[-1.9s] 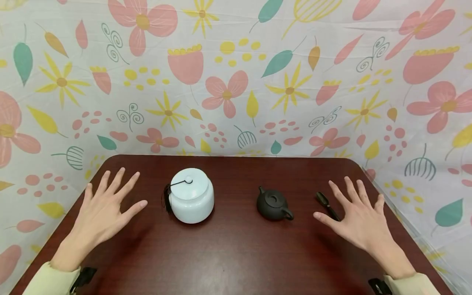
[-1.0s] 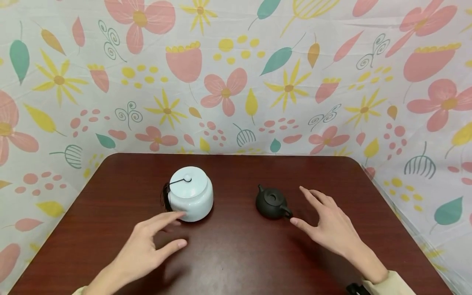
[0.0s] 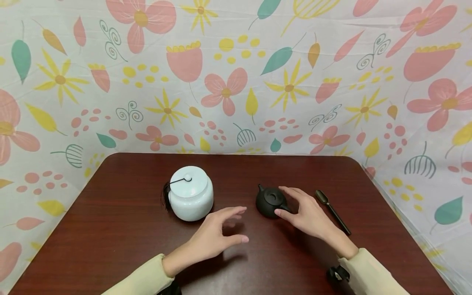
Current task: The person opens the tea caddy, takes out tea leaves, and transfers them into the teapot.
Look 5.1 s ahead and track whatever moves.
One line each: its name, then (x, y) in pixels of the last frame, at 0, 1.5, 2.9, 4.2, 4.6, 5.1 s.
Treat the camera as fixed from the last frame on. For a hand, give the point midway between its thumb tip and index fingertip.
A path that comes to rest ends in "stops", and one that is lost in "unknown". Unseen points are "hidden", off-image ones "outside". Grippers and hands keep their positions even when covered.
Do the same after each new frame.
small dark teapot lid: (273, 197) (273, 197) (273, 197) (272, 199) (273, 198) (286, 196)
left hand: (255, 223) (272, 194) (272, 194) (277, 200) stops
right hand: (285, 199) (281, 194) (281, 196) (280, 196) (281, 196) (295, 193)

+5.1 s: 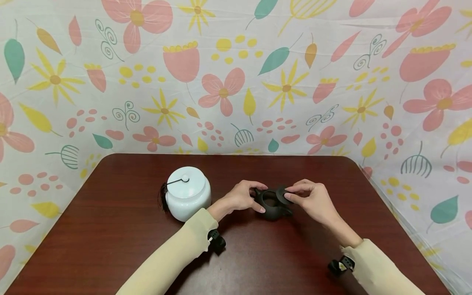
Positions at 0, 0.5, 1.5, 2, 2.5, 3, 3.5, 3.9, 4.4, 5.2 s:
small dark teapot lid: (284, 196) (308, 211) (308, 226) stops
left hand: (274, 200) (274, 201) (274, 201) (270, 196) (266, 199) (266, 200) (263, 204) (259, 211) (237, 202) (189, 182)
right hand: (293, 193) (315, 210) (315, 225) (315, 226) (315, 226) (316, 225) (312, 217) (301, 212) (280, 208) (245, 204)

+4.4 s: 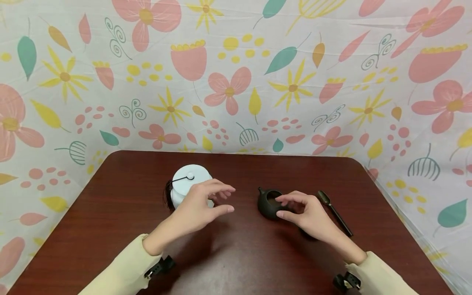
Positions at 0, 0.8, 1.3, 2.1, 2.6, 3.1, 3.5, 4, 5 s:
white tea caddy lid with tassel: (190, 178) (190, 178) (190, 178) (191, 178) (192, 179) (191, 178) (188, 176) (171, 175) (149, 175)
left hand: (242, 201) (194, 180) (195, 174) (199, 177) (199, 177) (199, 176) (194, 173) (176, 170) (154, 170)
right hand: (284, 208) (249, 203) (229, 198) (214, 188) stops

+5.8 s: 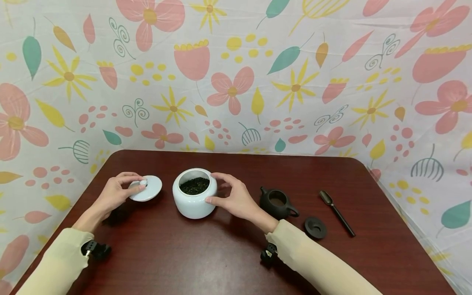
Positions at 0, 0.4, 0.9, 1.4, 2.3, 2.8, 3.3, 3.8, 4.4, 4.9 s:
left hand: (152, 183) (150, 188) (151, 189) (151, 188) (150, 188) (161, 187) (178, 191) (185, 191) stops
right hand: (216, 187) (216, 187) (216, 187) (216, 187) (239, 188) (269, 191) (299, 195) (327, 203) (343, 212) (347, 216)

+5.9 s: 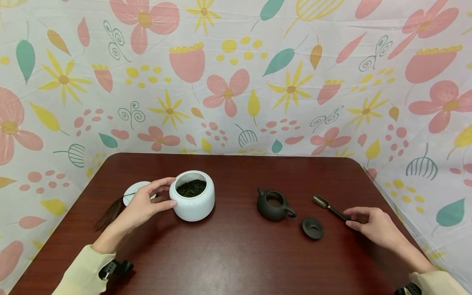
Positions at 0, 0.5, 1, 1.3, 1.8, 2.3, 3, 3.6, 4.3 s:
long dark tea scoop: (335, 211) (335, 212) (335, 208) (333, 201) (327, 188) (303, 172) (252, 163) (218, 166) (200, 171)
right hand: (352, 219) (355, 223) (355, 213) (351, 203) (345, 186) (323, 170) (273, 162) (240, 162) (214, 167)

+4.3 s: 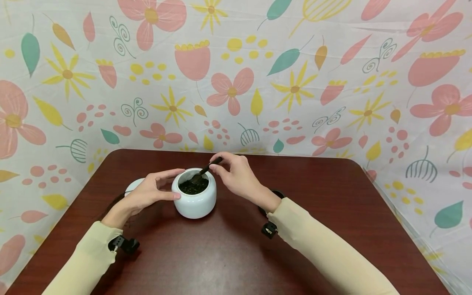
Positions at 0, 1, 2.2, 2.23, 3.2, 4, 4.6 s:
long dark tea scoop: (206, 169) (203, 173) (203, 174) (203, 174) (210, 170) (221, 166) (255, 166)
scoopful of tea leaves: hidden hidden (189, 188) (189, 188) (195, 181) (205, 174) (237, 173)
right hand: (218, 166) (208, 174) (214, 168) (215, 167) (226, 162) (238, 157) (272, 158)

